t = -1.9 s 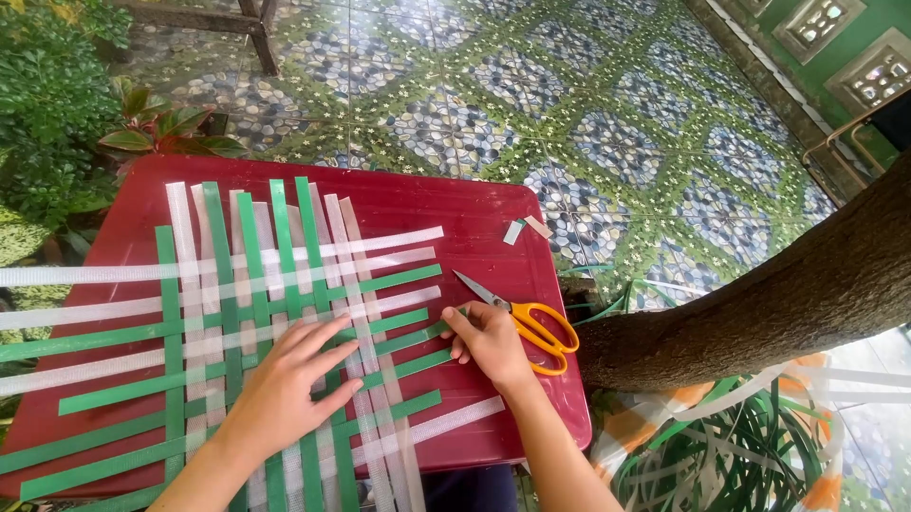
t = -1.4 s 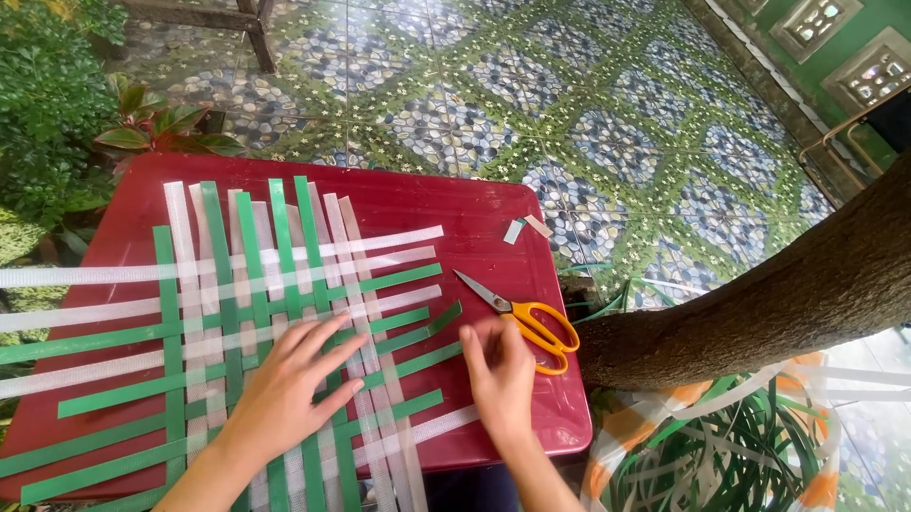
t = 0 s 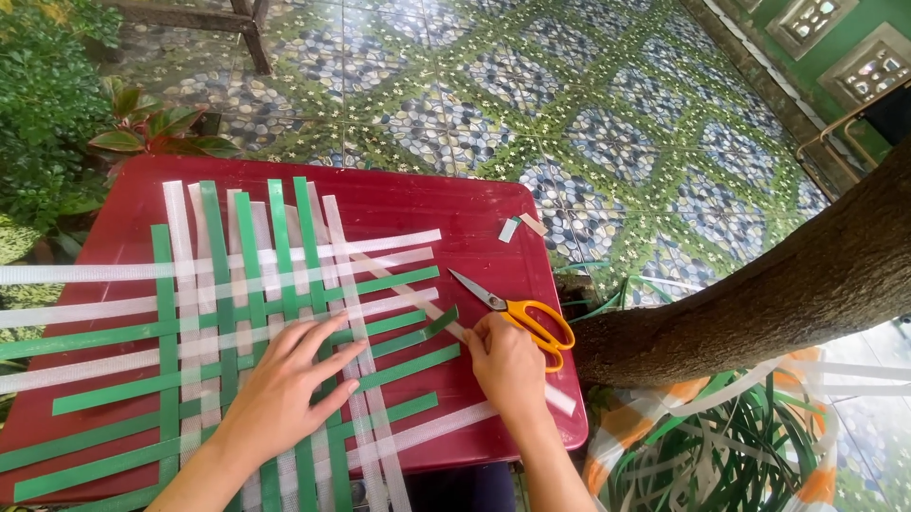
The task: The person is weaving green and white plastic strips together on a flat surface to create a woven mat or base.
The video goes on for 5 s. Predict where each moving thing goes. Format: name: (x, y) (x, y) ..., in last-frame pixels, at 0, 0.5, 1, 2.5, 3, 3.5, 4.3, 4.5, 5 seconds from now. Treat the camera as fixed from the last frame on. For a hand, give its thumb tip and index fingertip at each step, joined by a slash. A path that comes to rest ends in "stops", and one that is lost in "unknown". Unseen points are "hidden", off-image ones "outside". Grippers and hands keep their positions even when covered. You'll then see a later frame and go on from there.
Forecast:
white plastic strip: (364, 353) (364, 353) (367, 352) (411, 335) (412, 338) (421, 334) (432, 319) stops
left hand: (354, 383)/(367, 346) (355, 386)/(361, 350) (355, 384)/(360, 352) (397, 356)/(382, 341) (388, 352)/(381, 349) (391, 356)/(404, 338) (405, 356)/(402, 342) (406, 354)/(401, 341) (398, 352)/(398, 346)
right hand: (470, 335)/(479, 341) (402, 353)/(416, 361) (360, 366)/(393, 370) (414, 350)/(440, 353) (417, 352)/(442, 354) (459, 383)/(474, 381) (477, 344)/(484, 343) (487, 335)/(483, 337) (488, 329)/(486, 323)

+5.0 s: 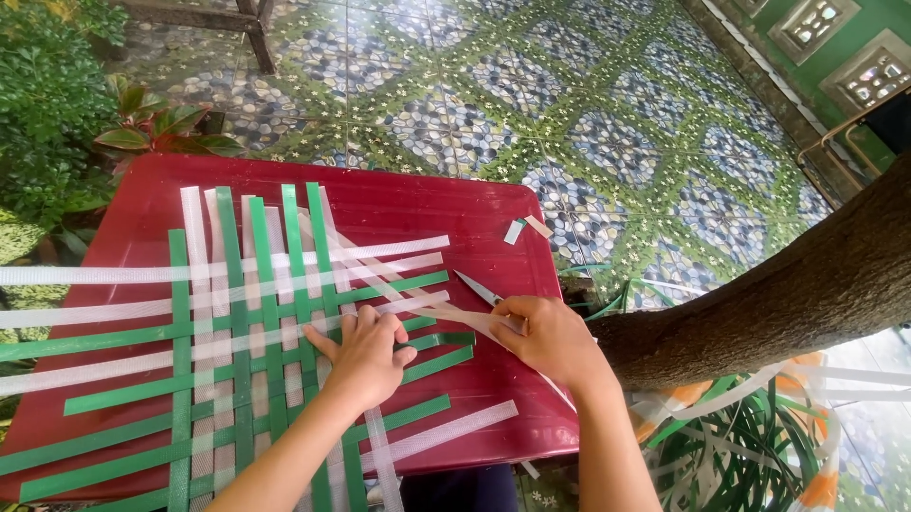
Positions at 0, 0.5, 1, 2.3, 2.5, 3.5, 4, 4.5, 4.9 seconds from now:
white plastic strip: (443, 314) (435, 325) (435, 327) (413, 348) (414, 347) (409, 347) (392, 350) (386, 355) (386, 357)
left hand: (404, 352)/(404, 346) (406, 352)/(402, 344) (433, 362)/(402, 346) (392, 376)/(387, 350) (393, 378)/(385, 384) (407, 426)/(376, 382) (409, 422)/(368, 317) (408, 429)/(389, 332) (413, 421)/(394, 329)
right hand: (495, 330)/(493, 324) (480, 366)/(482, 354) (481, 362)/(471, 354) (446, 393)/(447, 388) (442, 394)/(442, 381) (438, 423)/(454, 400) (432, 454)/(432, 434) (404, 476)/(416, 433) (418, 477)/(415, 428)

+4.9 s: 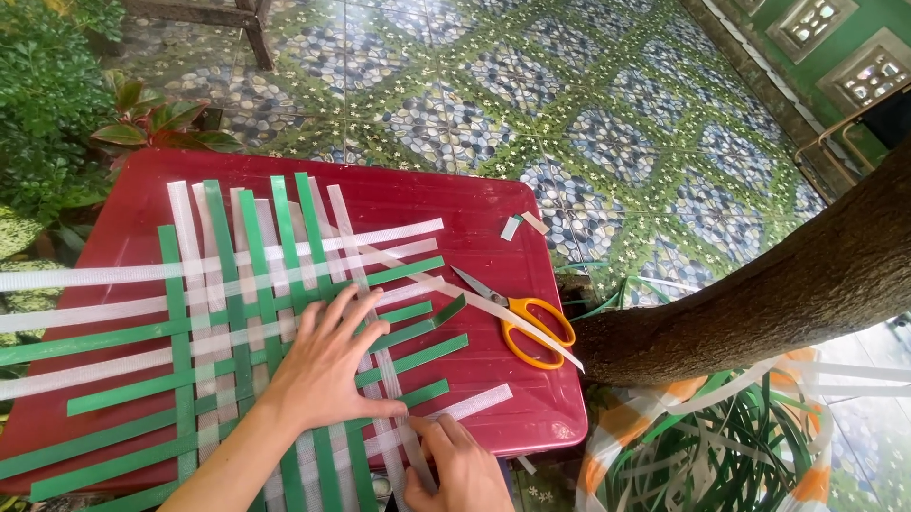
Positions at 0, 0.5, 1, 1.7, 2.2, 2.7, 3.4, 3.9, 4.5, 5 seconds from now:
off-white plastic strip: (450, 290) (450, 290) (450, 290) (448, 298) (444, 303) (429, 309) (440, 303) stops
left hand: (407, 415)/(389, 324) (408, 390)/(377, 302) (408, 400)/(377, 300) (408, 406)/(404, 325) (406, 406)/(394, 335) (404, 407)/(418, 348) (404, 404)/(418, 349) (405, 403)/(420, 349) (395, 347)/(407, 338) (383, 337)/(394, 311)
right hand: (412, 470)/(409, 422) (414, 468)/(404, 422) (421, 425)/(426, 403) (473, 315)/(467, 305) (469, 321)/(472, 321) (471, 330)/(489, 343) (479, 302)/(466, 309) (477, 301)/(464, 301) (472, 312)/(459, 314) (470, 317)/(463, 311)

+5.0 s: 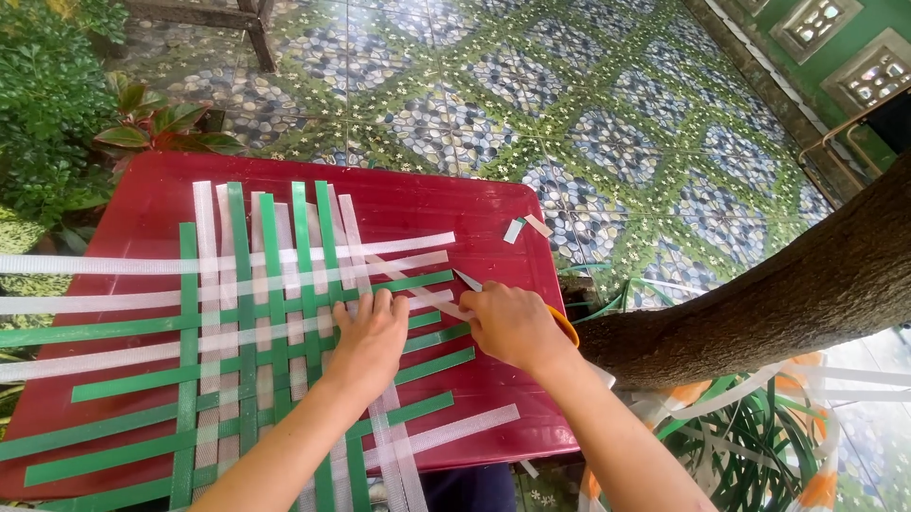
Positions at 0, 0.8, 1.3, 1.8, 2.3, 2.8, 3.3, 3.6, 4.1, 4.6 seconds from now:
off-white plastic strip: (447, 309) (440, 320) (438, 331) (446, 327) (451, 317) (442, 333) (434, 339) stops
left hand: (386, 340)/(398, 314) (389, 336)/(399, 319) (434, 362)/(418, 322) (424, 385)/(404, 376) (418, 381)/(402, 374) (424, 379)/(410, 326) (427, 373)/(422, 326) (436, 396)/(423, 338) (436, 405)/(421, 337) (436, 405)/(422, 336)
right hand: (474, 321)/(468, 315) (462, 339)/(456, 327) (467, 369)/(470, 333) (487, 365)/(483, 356) (505, 342)/(493, 336) (482, 372)/(471, 368) (473, 405)/(461, 367) (476, 417)/(476, 391) (479, 410)/(474, 379) (476, 412)/(475, 377)

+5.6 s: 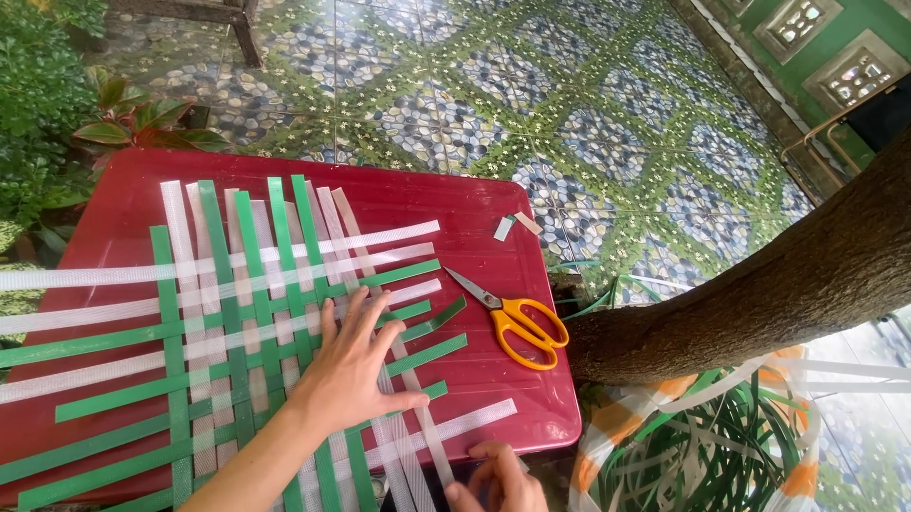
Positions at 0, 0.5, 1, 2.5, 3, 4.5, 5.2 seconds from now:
woven mat of green and white strips: (268, 348) (264, 351) (263, 351) (265, 352) (263, 354) (264, 359) (295, 336)
off-white plastic strip: (397, 346) (389, 352) (389, 356) (386, 352) (389, 354) (379, 373) (379, 373)
left hand: (430, 401)/(401, 328) (431, 400)/(395, 332) (430, 404)/(419, 337) (429, 431)/(405, 410) (423, 419)/(415, 406) outside/(186, 474) (210, 491)/(219, 432)
right hand: (445, 480)/(471, 458) (467, 460)/(466, 448) (464, 470)/(455, 467) (450, 480)/(476, 499) (478, 407)/(491, 381) (422, 449)/(411, 383) (451, 408)/(450, 376)

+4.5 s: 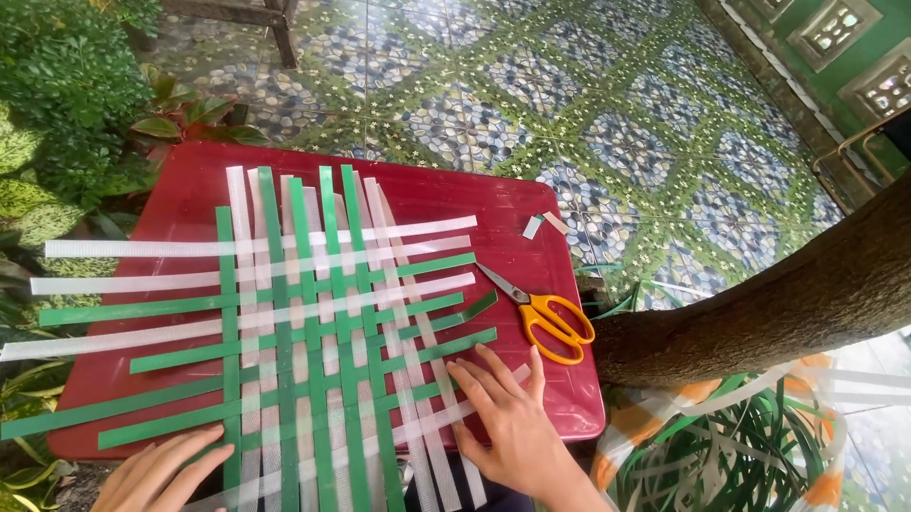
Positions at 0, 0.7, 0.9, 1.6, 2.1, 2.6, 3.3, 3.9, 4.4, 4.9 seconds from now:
woven mat of green and white strips: (313, 338) (340, 319) (341, 321) (342, 317) (344, 316) (346, 323) (346, 322) (342, 324) stops
off-white plastic strip: (430, 341) (430, 341) (430, 341) (460, 326) (449, 325) (449, 333) stops
left hand: (237, 509)/(238, 441) (259, 457)/(269, 404) (259, 445)/(268, 401) (304, 401)/(263, 378) (291, 397)/(267, 383) (256, 347)/(247, 315) (266, 309)/(264, 295) (284, 323)/(270, 293) (291, 304)/(264, 296) (269, 298)/(273, 292)
right hand: (458, 428)/(450, 366) (483, 394)/(483, 364) (480, 395)/(478, 365) (456, 362)/(464, 358) (446, 366)/(455, 357) (464, 315)/(469, 297) (449, 301)/(468, 330) (440, 320)/(447, 314) (439, 279)/(445, 277) (443, 277)/(434, 274)

